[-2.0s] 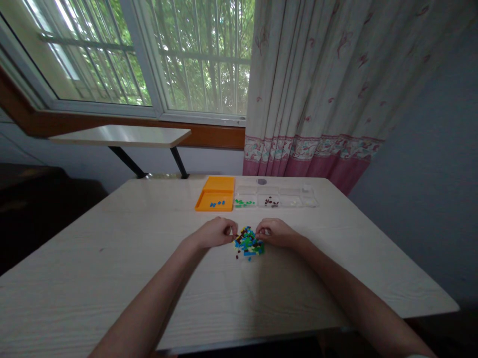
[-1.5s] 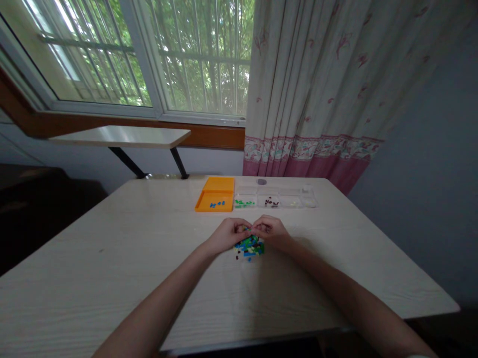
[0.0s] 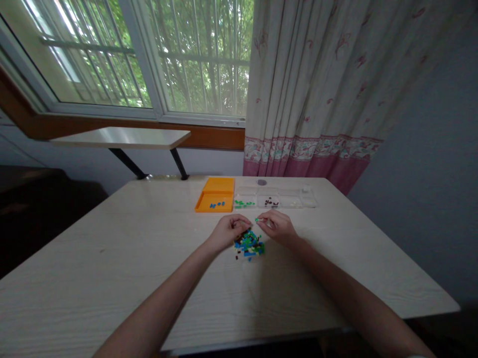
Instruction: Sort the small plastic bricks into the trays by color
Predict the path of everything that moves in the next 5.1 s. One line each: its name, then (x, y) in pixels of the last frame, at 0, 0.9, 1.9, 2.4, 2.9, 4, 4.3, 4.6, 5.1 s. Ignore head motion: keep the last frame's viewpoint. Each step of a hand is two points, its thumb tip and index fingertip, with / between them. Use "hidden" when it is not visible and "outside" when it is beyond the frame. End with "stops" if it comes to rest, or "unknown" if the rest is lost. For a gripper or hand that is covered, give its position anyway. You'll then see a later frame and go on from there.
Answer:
small green brick: (256, 220) (264, 206) hidden hidden hidden hidden hidden hidden hidden
small green brick: hidden hidden hidden hidden (252, 227) (251, 223) (262, 212) stops
left hand: (250, 226)/(250, 226) (238, 221)/(241, 221) (240, 223)/(243, 223) (243, 226)/(246, 227) (250, 230)/(251, 232) (250, 226)/(250, 229) (244, 222)/(246, 224) stops
right hand: (260, 223)/(258, 220) (267, 208)/(265, 205) (263, 235)/(261, 235) (261, 236)/(257, 235) (254, 228)/(254, 228) (253, 228)/(252, 225) (264, 216)/(262, 213) stops

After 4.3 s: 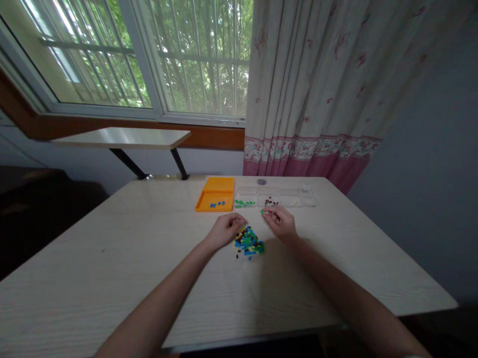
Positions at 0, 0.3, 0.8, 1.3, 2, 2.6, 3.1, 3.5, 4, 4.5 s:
small green brick: (262, 212) (261, 212) (261, 212) (259, 213) (254, 197) hidden hidden hidden hidden hidden
left hand: (244, 222)/(247, 224) (244, 223)/(247, 224) (243, 222)/(246, 224) (243, 223)/(245, 225) (234, 225)/(236, 229) (237, 237)/(239, 237) (233, 237)/(240, 236) (241, 226)/(242, 228) (246, 226)/(246, 230) (244, 222)/(245, 227)
right hand: (264, 215)/(262, 212) (264, 215)/(262, 212) (264, 215)/(262, 212) (261, 216)/(259, 212) (259, 200)/(254, 197) (258, 221)/(254, 220) (258, 222)/(254, 221) (257, 224)/(252, 222) (250, 229)/(245, 226) (252, 227)/(249, 225)

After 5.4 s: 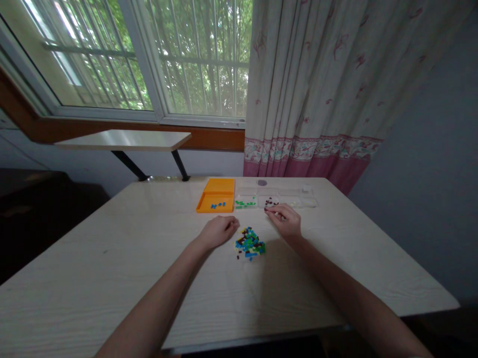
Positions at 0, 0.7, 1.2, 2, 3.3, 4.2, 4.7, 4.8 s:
small dark brown brick: (266, 211) (278, 199) (280, 198) hidden hidden hidden hidden hidden
long green brick: hidden hidden hidden hidden (264, 239) (256, 226) (252, 223) (252, 222)
left hand: (237, 224)/(236, 229) (237, 225)/(236, 229) (236, 225)/(235, 228) (237, 232)/(238, 234) (239, 232)/(239, 234) (249, 232)/(248, 230) (250, 227)/(251, 224) (248, 225)/(250, 223)
right hand: (269, 212)/(267, 211) (280, 201)/(279, 199) (282, 201)/(279, 198) (266, 258)/(264, 245) (266, 246)/(266, 239) (255, 223)/(255, 224) stops

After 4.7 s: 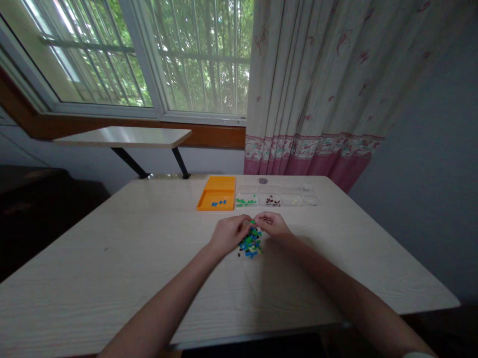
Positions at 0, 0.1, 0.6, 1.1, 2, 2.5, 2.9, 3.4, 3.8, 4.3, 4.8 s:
long green brick: (253, 221) (253, 220) (253, 221) (265, 209) (256, 204) hidden hidden hidden hidden hidden hidden
left hand: (251, 225)/(252, 222) (249, 223)/(251, 221) (251, 224)/(252, 222) (243, 221)/(242, 222) (237, 217)/(236, 218) (237, 226)/(238, 229) (238, 230)/(238, 232) (242, 225)/(244, 227) (252, 223)/(250, 224) (243, 220)/(243, 221) (241, 224)/(240, 225)
right hand: (255, 221)/(254, 222) (255, 222)/(253, 221) (257, 223)/(255, 221) (268, 212)/(267, 209) (260, 207)/(258, 204) (257, 201)/(255, 200) (261, 219)/(259, 219) (258, 223)/(255, 223) (255, 226)/(254, 223) (258, 222)/(256, 221) (258, 223)/(256, 223)

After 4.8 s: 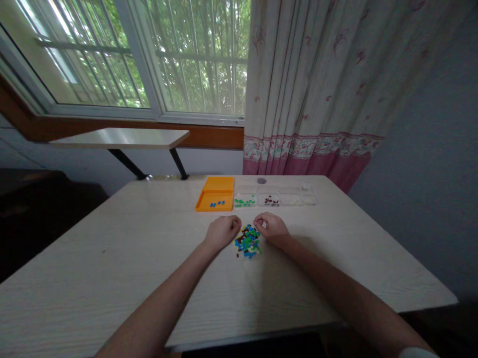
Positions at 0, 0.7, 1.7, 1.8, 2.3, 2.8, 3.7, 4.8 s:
small white brick: hidden (250, 222) (268, 209) (268, 209) (303, 190) hidden hidden hidden
left hand: (240, 224)/(239, 225) (251, 222)/(249, 224) (238, 222)/(239, 222) (238, 222)/(239, 222) (238, 222)/(239, 223) (238, 223)/(239, 224) (237, 232)/(242, 231) (252, 225)/(253, 226)
right hand: (257, 223)/(255, 223) (252, 224)/(251, 222) (271, 211)/(270, 210) (270, 212)/(269, 211) (305, 195)/(305, 193) (319, 196)/(318, 196) (266, 224)/(262, 224) (256, 227)/(253, 226)

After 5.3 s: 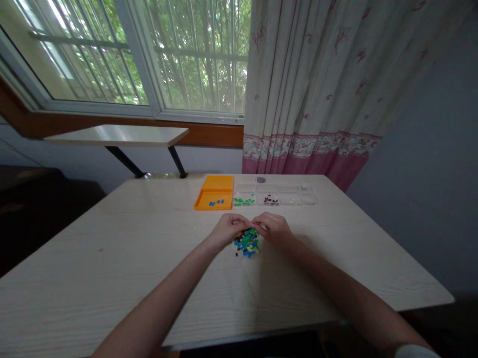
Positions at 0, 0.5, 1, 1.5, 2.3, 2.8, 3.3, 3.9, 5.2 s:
small white brick: (250, 223) (250, 222) (265, 209) (284, 195) hidden hidden hidden hidden hidden
left hand: (251, 224)/(251, 227) (251, 224)/(250, 226) (238, 222)/(236, 223) (238, 223)/(237, 226) (238, 224)/(237, 226) (241, 226)/(244, 225) (245, 229)/(248, 230) (247, 229)/(248, 230) (233, 208)/(232, 204)
right hand: (254, 227)/(253, 225) (254, 226)/(253, 226) (268, 211)/(266, 212) (286, 198)/(285, 198) (311, 194)/(310, 194) (253, 227)/(251, 225) (253, 229)/(251, 229) (253, 229)/(252, 229) (259, 221)/(259, 222)

